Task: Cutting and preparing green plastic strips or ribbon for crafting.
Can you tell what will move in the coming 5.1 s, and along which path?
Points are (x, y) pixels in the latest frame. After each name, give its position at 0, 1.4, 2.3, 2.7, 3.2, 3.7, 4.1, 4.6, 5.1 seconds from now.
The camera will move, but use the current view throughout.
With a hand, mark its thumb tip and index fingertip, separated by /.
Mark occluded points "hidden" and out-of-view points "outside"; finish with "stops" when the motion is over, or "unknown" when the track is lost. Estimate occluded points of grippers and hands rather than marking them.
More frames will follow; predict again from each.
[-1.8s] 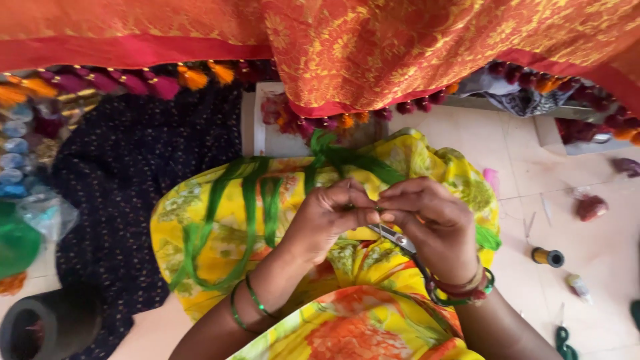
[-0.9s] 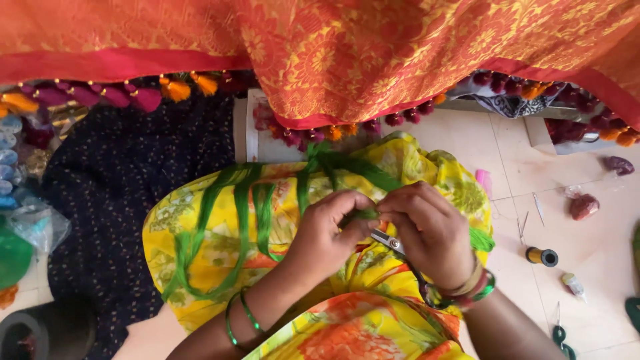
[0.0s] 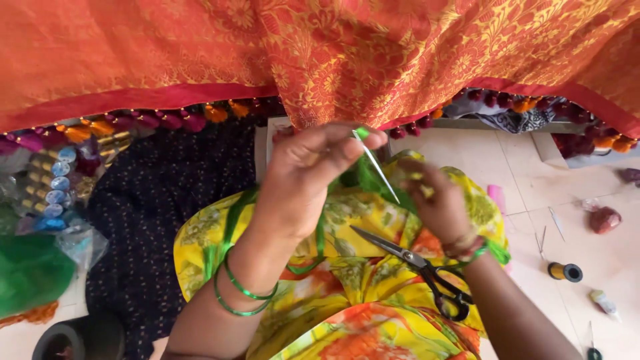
bright green thread strand: (372, 168) hidden (627, 344) stops
bright green thread strand: (318, 250) (318, 250) (318, 250) (318, 250) (291, 253) (324, 231) (273, 245) (301, 228) (253, 240)
large steel needle: (377, 168) hidden (601, 319) stops
left hand: (354, 147)/(366, 137) (391, 197)/(391, 184) (373, 201)/(370, 184) (270, 166)/(268, 155) (289, 241)/(284, 220) (304, 240)/(292, 239) (206, 252)/(193, 254) (296, 262)/(287, 262) (192, 243)/(188, 248)
right hand: (403, 182)/(403, 162) outside (548, 328)/(556, 337) (491, 234)/(490, 233) (334, 247)/(317, 240) (374, 228)/(370, 227) (362, 237)/(359, 239) (331, 253)/(317, 216) (343, 230)/(340, 236)

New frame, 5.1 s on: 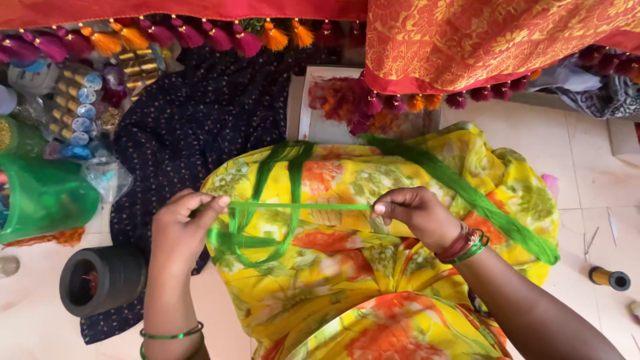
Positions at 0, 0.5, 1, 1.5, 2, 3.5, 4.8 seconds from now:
black-handled scissors: (459, 261) (459, 261) (459, 261) (460, 252) (482, 263) (429, 245) (429, 245)
bright green thread strand: (285, 206) (277, 200) (274, 200) (270, 198) (266, 196) (277, 195) (257, 199)
large steel needle: (582, 240) (582, 240) (582, 240) (582, 240) (582, 240) (560, 224) (423, 195)
left hand: (225, 200)/(221, 204) (414, 194)/(412, 174) (417, 218)/(416, 212) (407, 185)/(401, 182) (391, 165)/(392, 166) (406, 180)/(398, 179) (397, 194)/(399, 190)
right hand: (379, 211)/(375, 216) (404, 200)/(402, 203) (427, 216)/(421, 218) (475, 307)/(482, 273) (481, 315)/(480, 310) (560, 235)/(565, 230) (444, 206)/(440, 200)

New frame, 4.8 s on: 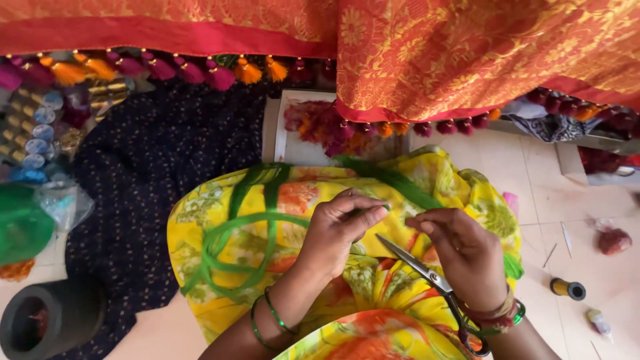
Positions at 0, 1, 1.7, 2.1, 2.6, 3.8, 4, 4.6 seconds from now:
bright green thread strand: (240, 222) (241, 227) (238, 224) (244, 226) (250, 229) (463, 197) (466, 200) (360, 169)
large steel needle: (406, 215) (390, 228) (393, 237) hidden hidden hidden (399, 277) (377, 172)
left hand: (381, 215)/(383, 210) (379, 221)/(379, 218) (390, 240)/(388, 237) (384, 237)/(391, 221) (379, 237)/(390, 219) (369, 243)/(375, 235) (382, 261)/(383, 253) (360, 114)/(370, 132)
right hand: (426, 226)/(422, 220) (394, 244)/(397, 236) (400, 236)/(400, 230) (408, 221)/(402, 221) (406, 232)/(406, 224) (581, 162)/(569, 170) (556, 152)/(547, 157) (411, 176)/(417, 147)

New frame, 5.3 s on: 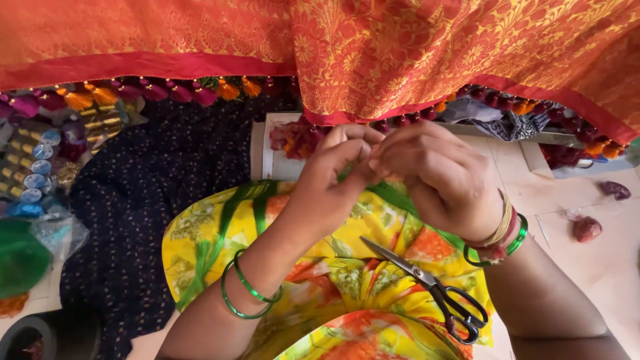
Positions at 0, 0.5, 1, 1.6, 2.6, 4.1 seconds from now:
bright green thread strand: (385, 188) (456, 191) outside outside hidden (565, 321)
bright green thread strand: (260, 210) (260, 210) (260, 210) hidden (267, 229) (267, 256)
left hand: (379, 163)/(381, 166) (394, 227)/(380, 240) (365, 195)/(360, 194) (287, 190)/(287, 192) (278, 277)/(275, 283) (354, 230)/(357, 228)
right hand: (405, 165)/(390, 166) (615, 98)/(608, 108) outside (566, 352)/(573, 351) (292, 284)/(265, 256) (388, 233)/(385, 231)

